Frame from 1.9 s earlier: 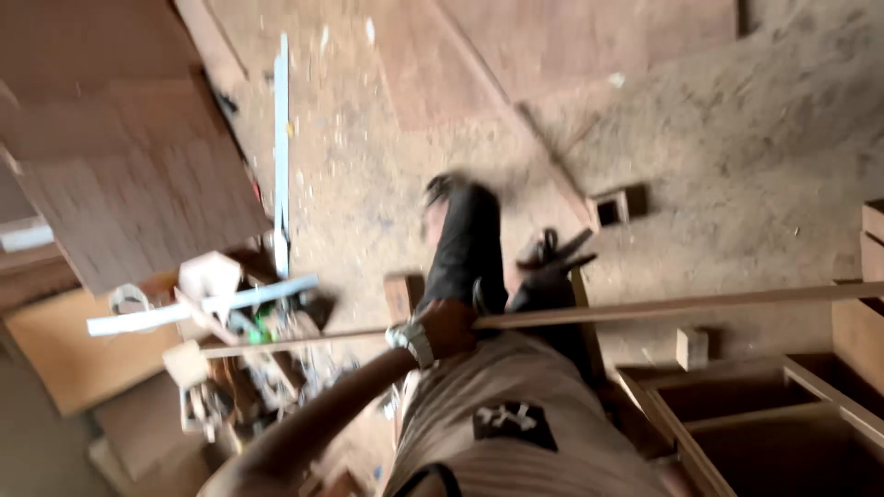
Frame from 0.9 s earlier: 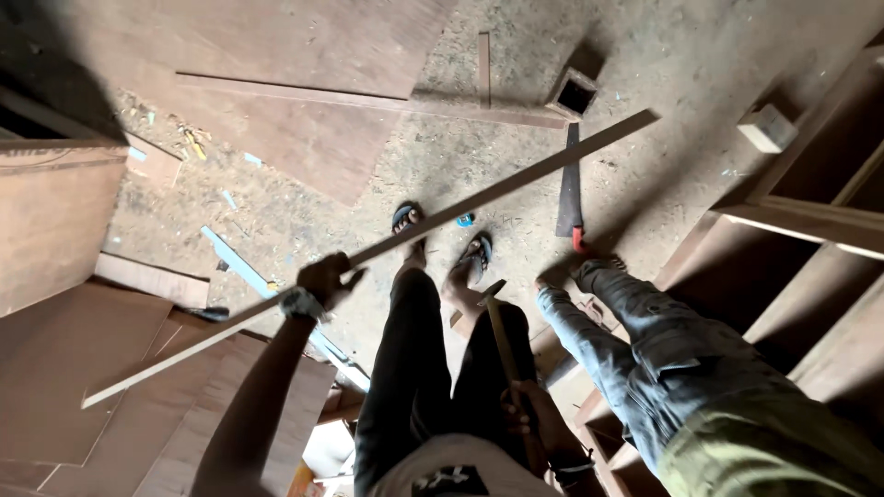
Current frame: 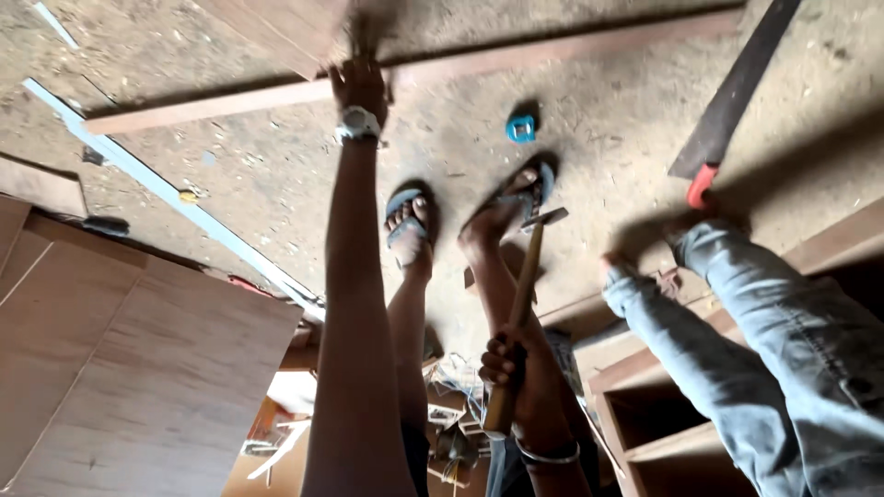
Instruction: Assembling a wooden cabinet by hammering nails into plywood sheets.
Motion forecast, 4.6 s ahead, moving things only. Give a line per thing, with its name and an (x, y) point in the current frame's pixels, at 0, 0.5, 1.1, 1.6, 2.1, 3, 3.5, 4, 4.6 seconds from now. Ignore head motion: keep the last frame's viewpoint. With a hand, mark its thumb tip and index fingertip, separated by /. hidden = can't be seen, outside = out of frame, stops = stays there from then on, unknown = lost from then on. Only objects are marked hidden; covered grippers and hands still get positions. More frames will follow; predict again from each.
long thin wooden strip: (407, 73) (391, 88) (383, 79) (422, 38) stops
wooden-handled hammer: (522, 304) (605, 318) (726, 201) (713, 153) (666, 167) (639, 176) (650, 194) (677, 197) (644, 201)
left hand: (389, 98)/(371, 50) (376, 87)/(374, 58) (444, 107)/(378, 25) (451, 117)/(402, 37) (621, 49)/outside outside outside (653, 101)/(663, 71) (645, 110)/(647, 107)
right hand: (510, 328)/(511, 341) (596, 364)/(576, 366) (672, 252)/(666, 255) (677, 169)/(675, 186) (627, 194)/(623, 199) (599, 204)/(596, 209) (612, 216)/(607, 224) (638, 213)/(634, 222) (607, 217)/(602, 225)

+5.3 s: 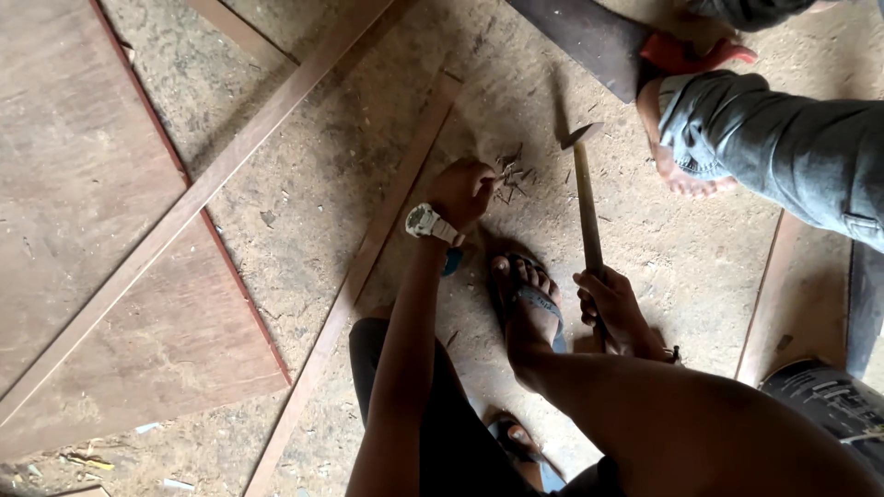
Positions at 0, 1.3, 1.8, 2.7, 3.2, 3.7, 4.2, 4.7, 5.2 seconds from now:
long thin wooden strip: (348, 293) (348, 293) (350, 301) (344, 307) (338, 312) (334, 308) (326, 318) (320, 317) (316, 317)
wooden-handled hammer: (588, 221) (560, 225) (531, 212) (491, 173) (478, 166) (484, 160) (478, 175) (470, 170) (484, 159)
left hand: (489, 177)/(489, 172) (439, 89)/(437, 81) (441, 90)/(442, 82) (440, 93)/(422, 80) (438, 98)/(417, 83) (434, 97)/(413, 82) (416, 145)/(397, 121) stops
right hand: (577, 275)/(584, 283) (562, 285)/(570, 290) (542, 271)/(550, 276) (501, 215)/(508, 212) (496, 209)/(502, 205) (500, 206)/(507, 204) (494, 217)/(500, 211) (485, 217)/(495, 214) (498, 221)/(509, 219)

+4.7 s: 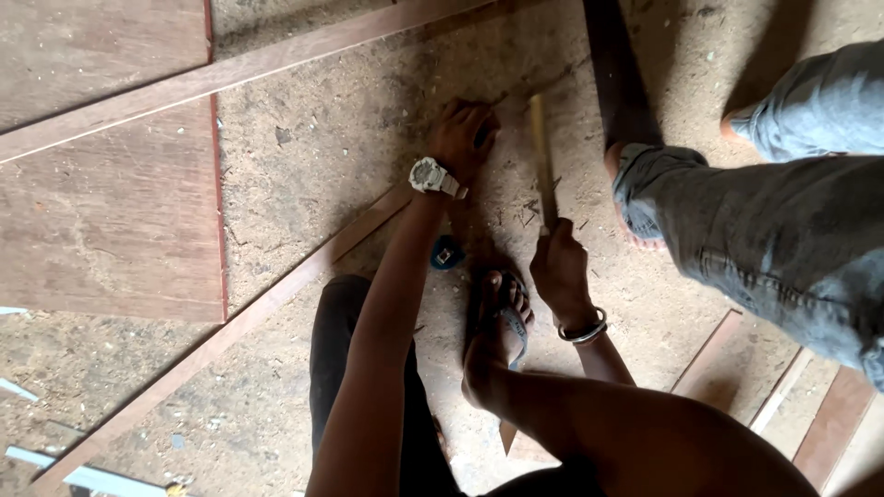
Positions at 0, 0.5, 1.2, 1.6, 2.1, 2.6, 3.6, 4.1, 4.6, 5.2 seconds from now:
wooden-handled hammer: (546, 179) (564, 175) (583, 257) (575, 252) (565, 240) (558, 240) (529, 230) (498, 217) (496, 217) (517, 211)
left hand: (494, 131)/(490, 104) (495, 129)/(491, 104) (533, 183)/(544, 168) (529, 186)/(543, 162) (462, 157)/(460, 149) (475, 146)/(475, 132) (453, 152)/(451, 144) (455, 147)/(447, 132) (452, 149)/(444, 128) (462, 155)/(458, 127)
right hand: (542, 228)/(550, 228) (553, 236)/(562, 238) (572, 296)/(581, 301) (568, 295)/(576, 299) (558, 286)/(566, 290) (551, 284)/(561, 288) (528, 278)/(538, 281) (503, 268)/(516, 265) (501, 268)/(516, 264) (516, 265)/(529, 263)

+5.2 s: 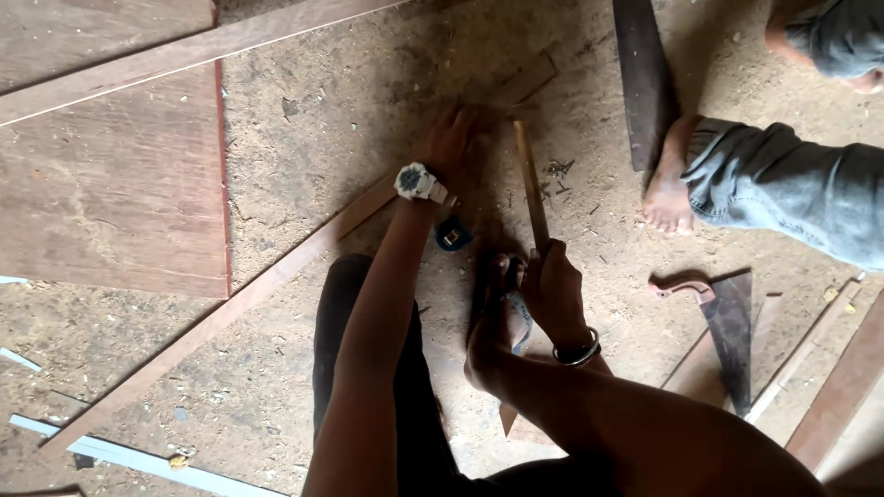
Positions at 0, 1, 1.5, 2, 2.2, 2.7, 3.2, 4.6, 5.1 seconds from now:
long thin wooden strip: (320, 240) (326, 226) (329, 224) (380, 196) (394, 193) stops
wooden-handled hammer: (533, 200) (518, 177) (545, 182) (619, 236) (633, 238) (610, 234) (601, 234) (592, 230) (590, 232)
left hand: (480, 141)/(477, 111) (465, 127)/(467, 100) (468, 129)/(467, 103) (526, 116)/(525, 87) (544, 162)/(553, 151) (552, 182)/(565, 163) (555, 190)/(569, 171) (502, 155)/(514, 141) (505, 158)/(514, 153)
right hand: (529, 255)/(543, 253) (524, 228)/(535, 227) (538, 237)/(550, 241) (601, 272)/(609, 278) (614, 273)/(621, 281) (597, 273)/(604, 281) (590, 273)/(596, 278) (585, 272)/(592, 277) (582, 275)/(591, 280)

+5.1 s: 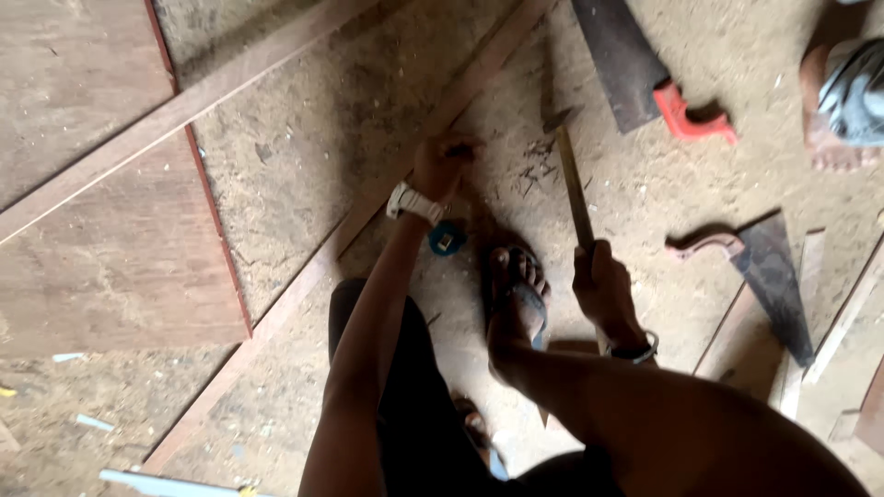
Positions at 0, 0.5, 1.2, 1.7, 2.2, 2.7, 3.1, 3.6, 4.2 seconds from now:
wooden-handled hammer: (577, 204) (573, 201) (596, 128) (597, 135) (602, 123) (586, 124) (584, 123) (573, 164) (563, 170)
left hand: (472, 148)/(480, 140) (485, 145)/(487, 143) (538, 187)/(540, 186) (536, 192)/(536, 191) (542, 190)/(538, 184) (508, 176)/(506, 174) (500, 152)/(497, 140) (430, 116)/(431, 108) (424, 133)/(421, 123)
right hand: (577, 251)/(589, 254) (566, 249)/(579, 253) (544, 198)/(559, 193) (547, 200)/(562, 192) (548, 191)/(563, 184) (543, 196)/(561, 187) (536, 185)/(559, 175) (541, 229)/(560, 226) (540, 238)/(555, 232)

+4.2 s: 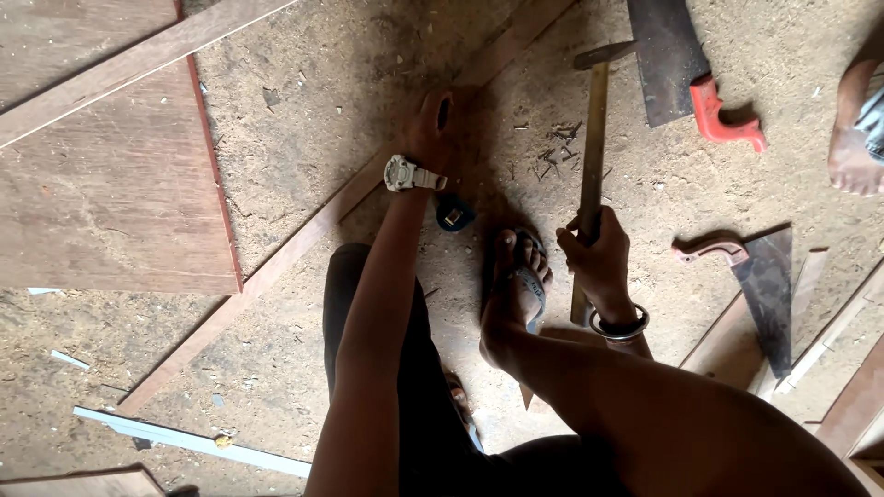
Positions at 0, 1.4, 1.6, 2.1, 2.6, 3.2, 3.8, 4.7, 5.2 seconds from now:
long thin wooden strip: (363, 182) (351, 187) (350, 185) (350, 199) (341, 202) (336, 201) (336, 205) (401, 158) (401, 158)
wooden-handled hammer: (593, 163) (495, 173) (497, 171) (502, 183) (497, 175) (486, 174) (524, 176) (624, 196) (614, 198)
left hand: (451, 104)/(449, 93) (442, 106)/(434, 99) (440, 104)/(432, 96) (433, 109)/(425, 94) (426, 125)/(416, 100) (411, 120)/(413, 104) (432, 133)/(419, 101) (517, 142)/(522, 129) (493, 123)/(504, 107)
right hand: (559, 230)/(575, 226) (514, 229)/(527, 219) (513, 229)/(525, 219) (517, 236)/(528, 224) (514, 227)/(521, 214) (507, 225)/(519, 218) (528, 230)/(538, 230) (610, 237)/(616, 248) (605, 240)/(612, 249)

